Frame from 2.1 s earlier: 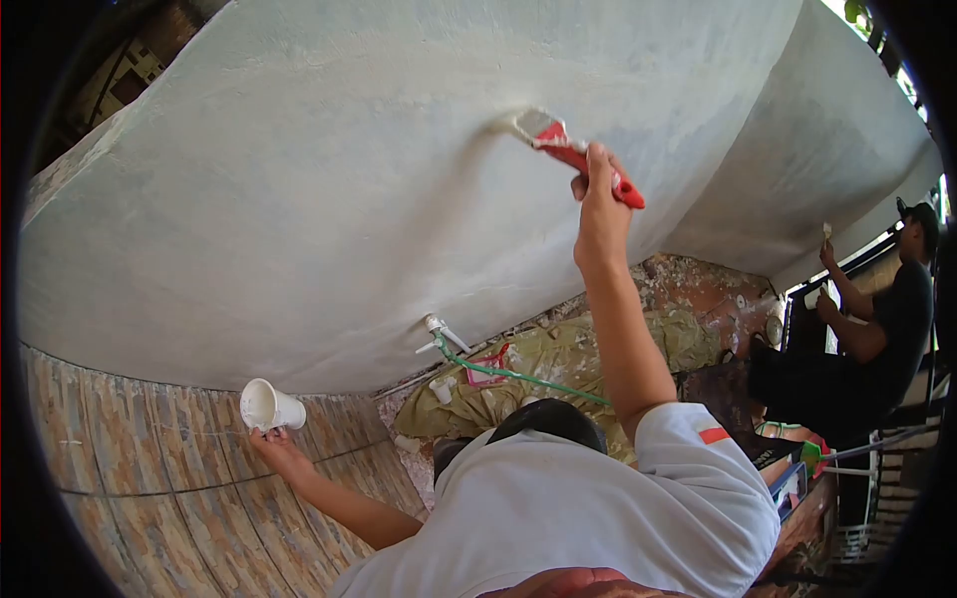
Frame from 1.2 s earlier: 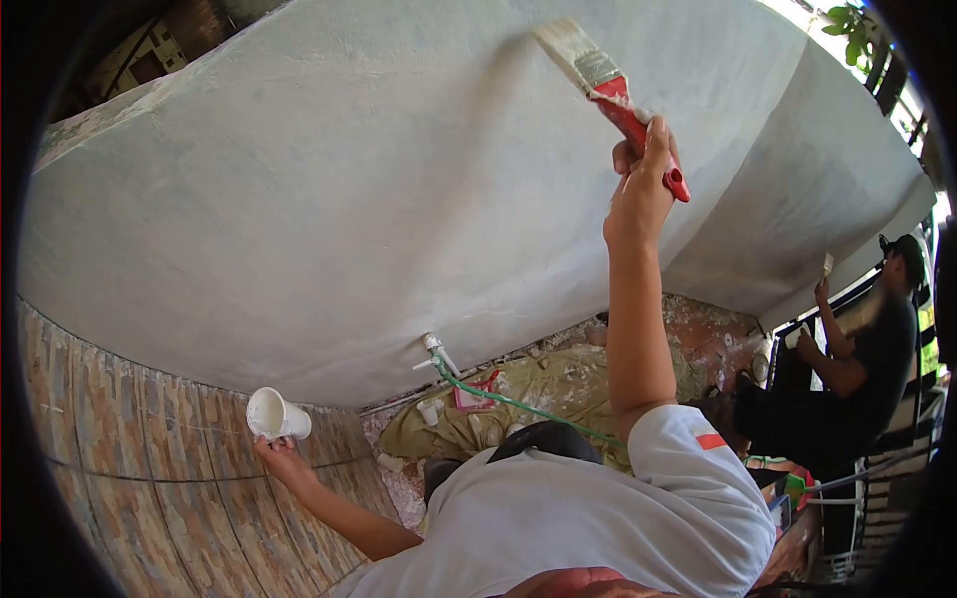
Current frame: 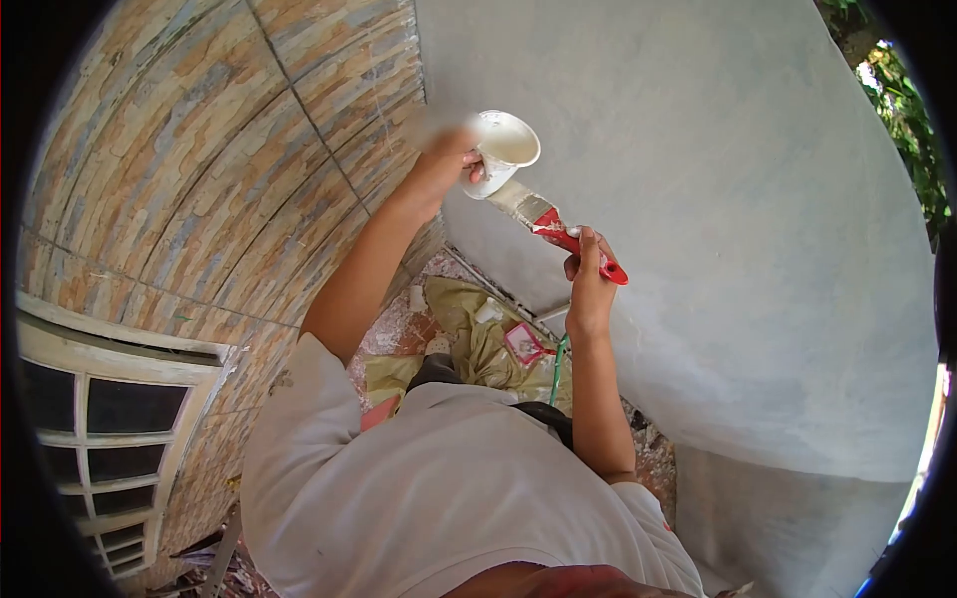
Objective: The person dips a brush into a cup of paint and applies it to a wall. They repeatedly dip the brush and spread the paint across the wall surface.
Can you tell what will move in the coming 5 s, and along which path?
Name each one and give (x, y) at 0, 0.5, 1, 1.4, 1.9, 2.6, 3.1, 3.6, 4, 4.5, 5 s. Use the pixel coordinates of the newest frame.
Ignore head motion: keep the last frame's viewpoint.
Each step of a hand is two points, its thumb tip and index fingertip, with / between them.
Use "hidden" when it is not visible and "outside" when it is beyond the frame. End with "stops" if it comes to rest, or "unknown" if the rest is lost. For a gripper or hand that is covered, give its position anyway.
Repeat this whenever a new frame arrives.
red-handled paintbrush: (550, 227) (491, 168) (511, 160) (532, 136) (501, 145) (508, 145) (489, 155) (508, 174) (481, 183) (491, 188) (500, 182)
white plastic paint cup: (499, 151) (462, 78) (452, 61) (434, 65) (394, 106) (416, 99) (431, 93) (431, 97) (421, 97) (421, 112) (412, 110)
left hand: (475, 135)/(465, 154) (449, 68)/(453, 79) (439, 51)/(431, 65) (408, 48)/(398, 63) (384, 67)/(413, 72) (413, 60)/(443, 69) (422, 57)/(446, 67) (418, 56)/(442, 67) (412, 58)/(439, 68) (413, 63)/(440, 76) (413, 64)/(443, 77)
right hand: (591, 231)/(573, 238) (533, 177)/(514, 182) (543, 179)/(525, 177) (571, 164)/(548, 160) (555, 159)/(529, 161) (563, 163)/(536, 166) (531, 182)/(510, 182) (536, 203)/(523, 203) (519, 210)/(501, 208) (530, 204)/(512, 209) (543, 191)/(524, 204)

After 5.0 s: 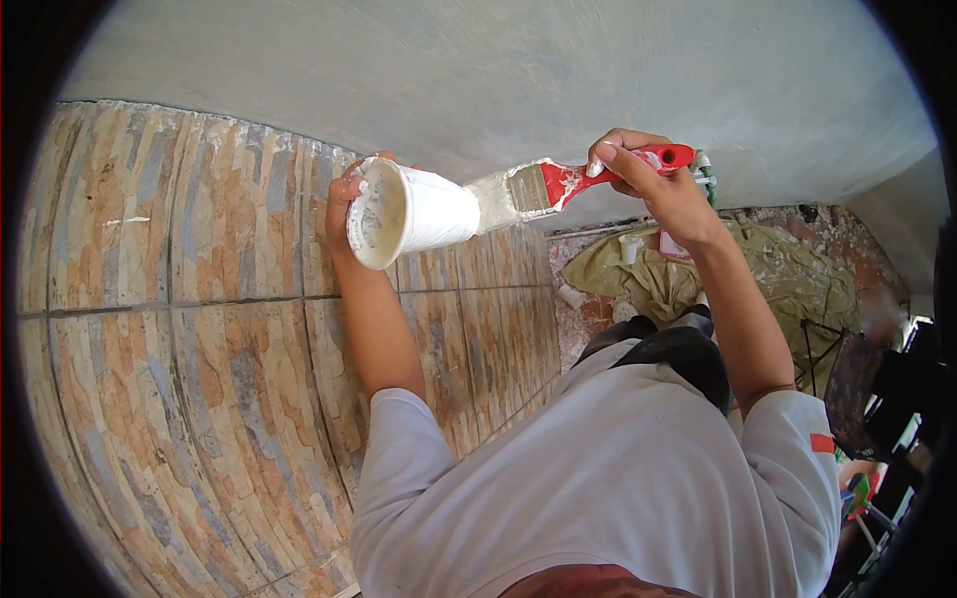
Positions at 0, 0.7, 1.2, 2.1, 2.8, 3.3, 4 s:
red-handled paintbrush: (559, 182) (594, 152) (556, 193) (554, 222) (552, 186) (581, 183) (582, 181)
white plastic paint cup: (408, 211) (415, 206) (416, 199) (419, 180) (421, 146) (421, 137) (432, 138)
left hand: (356, 182)/(392, 156) (355, 185)/(394, 155) (380, 169)/(412, 148) (369, 160)/(403, 137) (375, 144)/(402, 136) (362, 129)/(380, 128) (370, 127)/(396, 124)
right hand: (605, 148)/(601, 176) (654, 134)/(634, 155) (625, 167)/(608, 190) (614, 226)/(603, 228) (616, 192)/(600, 201) (631, 182)/(617, 198) (634, 173)/(622, 189)

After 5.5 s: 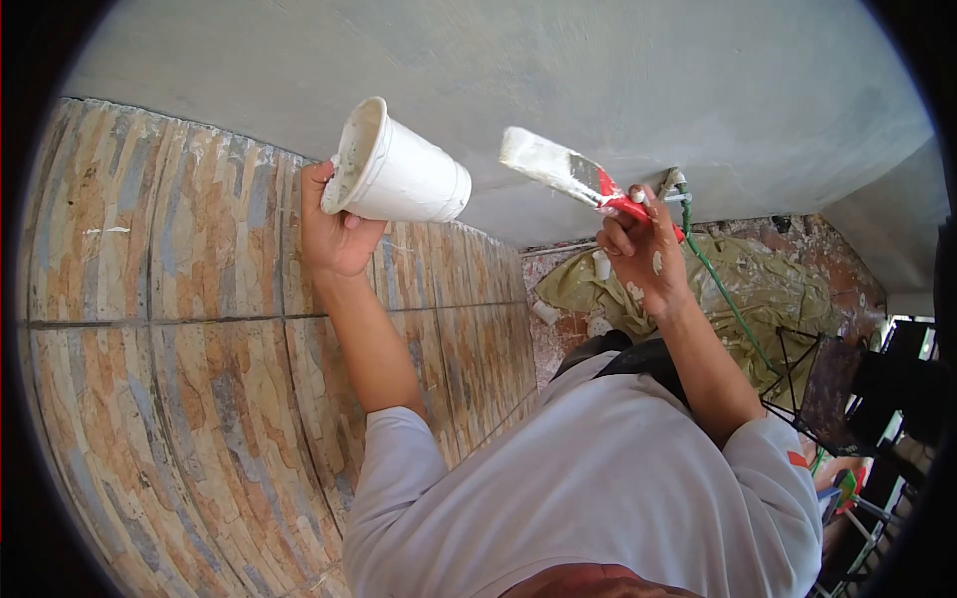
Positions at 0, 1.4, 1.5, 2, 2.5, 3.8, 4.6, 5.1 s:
red-handled paintbrush: (601, 185) (682, 51) outside (650, 172) (668, 103) outside (578, 234) (680, 192)
white plastic paint cup: (396, 167) (430, 278) (429, 278) (432, 284) (425, 283) (405, 279) (391, 212) (446, 152)
left hand: (329, 162)/(343, 164) (401, 292)/(412, 287) (400, 294)/(410, 288) (403, 301)/(413, 298) (396, 300)/(405, 296) (367, 298)/(382, 288) (308, 216)/(324, 227) (347, 163)/(370, 163)
right hand: (649, 190)/(629, 204) (732, 67)/(713, 68) (780, 23)/(748, 17) (671, 167)/(664, 170) (693, 124)/(682, 123) (738, 16)/(703, 21) (638, 206)/(626, 229) (742, 212)/(726, 222)

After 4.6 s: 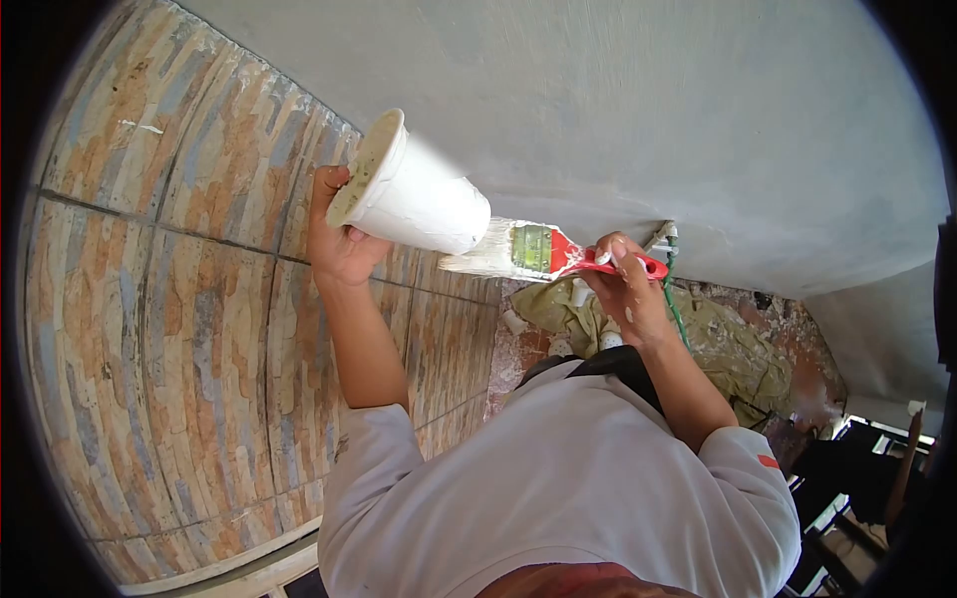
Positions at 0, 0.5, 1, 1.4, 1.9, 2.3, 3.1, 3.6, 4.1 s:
red-handled paintbrush: (559, 253) (654, 241) (632, 265) (633, 250) (652, 219) (662, 224) (677, 212) (645, 238) (644, 242)
white plastic paint cup: (410, 190) (471, 156) (504, 138) (506, 143) (530, 177) (521, 199) (531, 218) (513, 214) (512, 204)
left hand: (339, 172)/(351, 186) (389, 140)/(408, 147) (445, 139)/(455, 159) (443, 147)/(457, 167) (473, 177)/(491, 184) (469, 202)/(486, 208) (486, 218)/(504, 222) (458, 214)/(479, 210) (462, 206)/(479, 203)
right hand: (617, 243)/(601, 260) (704, 271)/(688, 276) (664, 301)/(660, 301) (668, 277)/(663, 277) (707, 221)/(691, 238) (713, 223)/(699, 237) (736, 209)/(718, 222) (690, 231)/(677, 247) (689, 237)/(673, 254)

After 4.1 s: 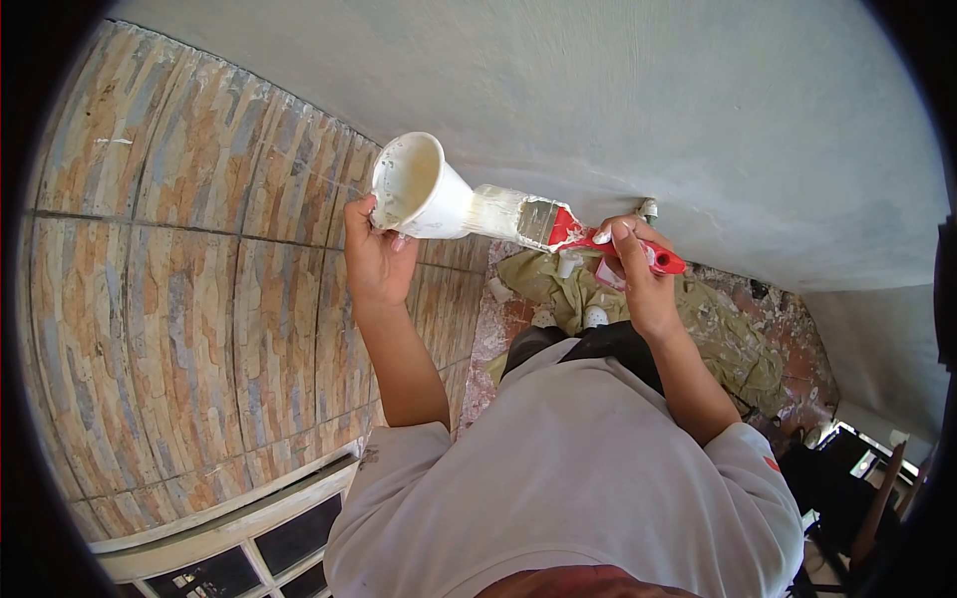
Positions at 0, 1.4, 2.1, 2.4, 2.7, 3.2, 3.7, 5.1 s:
red-handled paintbrush: (564, 229) (538, 227) (490, 242) (520, 229) (562, 212) (729, 101) (697, 143) (624, 201)
white plastic paint cup: (420, 188) (475, 224) (484, 235) (479, 233) (479, 228) (457, 233) (409, 270) (383, 232)
left hand: (368, 194)/(386, 190) (442, 228)/(450, 238) (452, 247)/(453, 230) (446, 245)/(443, 227) (443, 240)/(440, 225) (424, 245)/(433, 243) (387, 283)/(395, 281) (355, 237)/(364, 229)
right hand: (619, 226)/(601, 243) (586, 215)/(584, 230) (516, 228)/(523, 239) (561, 204)/(560, 224) (618, 193)/(603, 212) (784, 147)/(759, 148) (733, 175)/(715, 171) (647, 207)/(635, 199)

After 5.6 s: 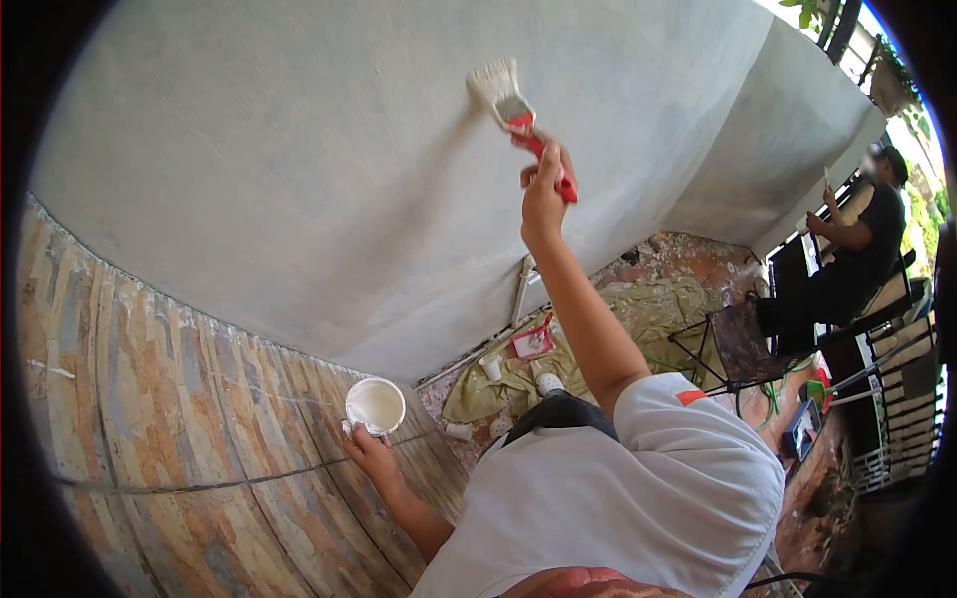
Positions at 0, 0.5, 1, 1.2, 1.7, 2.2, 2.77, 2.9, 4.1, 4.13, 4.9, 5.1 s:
red-handled paintbrush: (522, 124) (561, 95) (543, 236) (569, 121) (548, 209) (569, 58) (467, 100) (470, 27) (453, 243) (457, 253) (451, 233) (439, 240)
white plastic paint cup: (375, 407) (367, 400) (377, 393) (372, 392) (374, 402) (380, 398) (369, 408) (371, 409) (366, 424) (367, 423) (372, 423) (363, 426)
left hand: (357, 423)/(353, 414) (348, 415)/(344, 407) (358, 405)/(360, 399) (353, 406)/(356, 399) (353, 417)/(357, 411) (358, 412)/(363, 407) (351, 425)/(356, 420) (353, 423)/(358, 418) (351, 441)/(351, 433) (350, 441)/(351, 433) stops
right hand: (555, 144)/(533, 137) (603, 111)/(573, 103) (560, 232)/(548, 231) (599, 124)/(580, 121) (566, 214)/(558, 210) (607, 74)/(584, 72) (520, 109)/(501, 123) (521, 50)/(492, 59) (476, 242)/(469, 245) (481, 243)/(473, 247) (474, 236)/(466, 237) (443, 238)/(449, 242)

